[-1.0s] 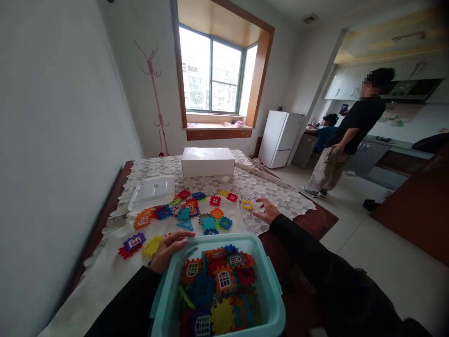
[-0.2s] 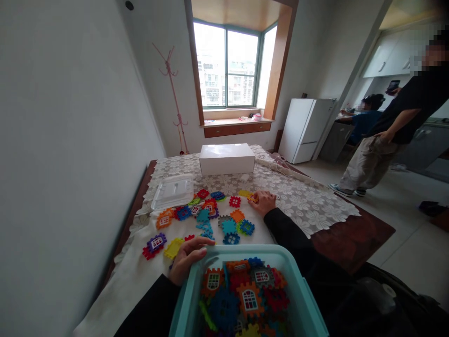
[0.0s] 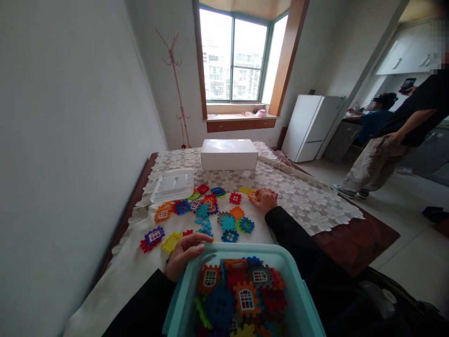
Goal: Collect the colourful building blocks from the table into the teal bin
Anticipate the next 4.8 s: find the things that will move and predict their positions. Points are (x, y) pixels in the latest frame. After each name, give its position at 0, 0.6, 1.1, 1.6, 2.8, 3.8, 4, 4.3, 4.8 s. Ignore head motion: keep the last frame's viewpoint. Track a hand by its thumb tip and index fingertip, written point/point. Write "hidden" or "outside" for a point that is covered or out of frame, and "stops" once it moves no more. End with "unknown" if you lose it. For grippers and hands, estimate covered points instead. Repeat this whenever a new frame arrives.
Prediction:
yellow window block: (255, 197) (244, 219) (243, 220) (247, 278) (229, 306) stops
light blue square block: (228, 223) (228, 223) (228, 223) (228, 223) (226, 227) (240, 287) stops
orange square block: (237, 213) (237, 213) (237, 213) (237, 213) hidden (237, 215) (240, 219) (246, 214) (256, 270)
blue and green window block: (246, 225) (239, 226) (238, 245) (234, 293) hidden hidden hidden hidden hidden
grey square block: (222, 217) (222, 217) (222, 217) (222, 217) (221, 225) (259, 313) stops
right hand: (251, 198)/(256, 197) (244, 228)/(247, 220) (243, 229)/(245, 219) (254, 214)/(245, 219) (229, 226)/(228, 220) (234, 224)/(231, 212) (234, 221)/(233, 218) (247, 211)/(245, 208) (235, 218)/(233, 201)

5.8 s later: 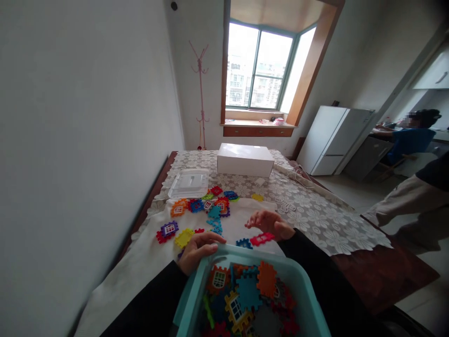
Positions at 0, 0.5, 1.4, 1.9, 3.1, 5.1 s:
teal plastic bin: (249, 299) (249, 297) (252, 301) (252, 300) (254, 306) (241, 291)
red window block: (262, 240) (256, 329) hidden hidden hidden hidden
yellow square block: (257, 198) (256, 197) (247, 296) (223, 327) stops
left hand: (219, 248)/(222, 245) (219, 246)/(223, 243) (219, 248)/(224, 244) (219, 247)/(225, 243) (219, 248)/(224, 246) (208, 237)/(207, 235)
right hand: (270, 221)/(257, 221) (251, 208)/(252, 198) (261, 210)/(251, 222) (244, 250)/(240, 240) (227, 251)/(217, 242) (254, 211)/(242, 201)

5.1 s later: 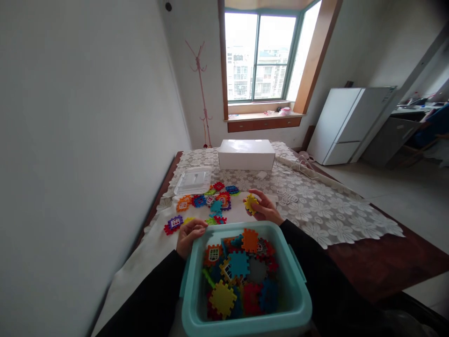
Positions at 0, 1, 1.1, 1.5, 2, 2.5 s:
yellow toothed block: (251, 204) (277, 277) stops
pile of colourful blocks: (210, 200) (210, 200) (209, 200) (214, 203) (214, 214) (214, 214)
left hand: (205, 228)/(206, 226) (201, 220)/(187, 206) (200, 215)/(186, 203) (211, 204)/(208, 196) (203, 203)/(199, 196) (206, 205)/(204, 195)
right hand: (250, 203)/(240, 194) (231, 201)/(233, 185) unknown

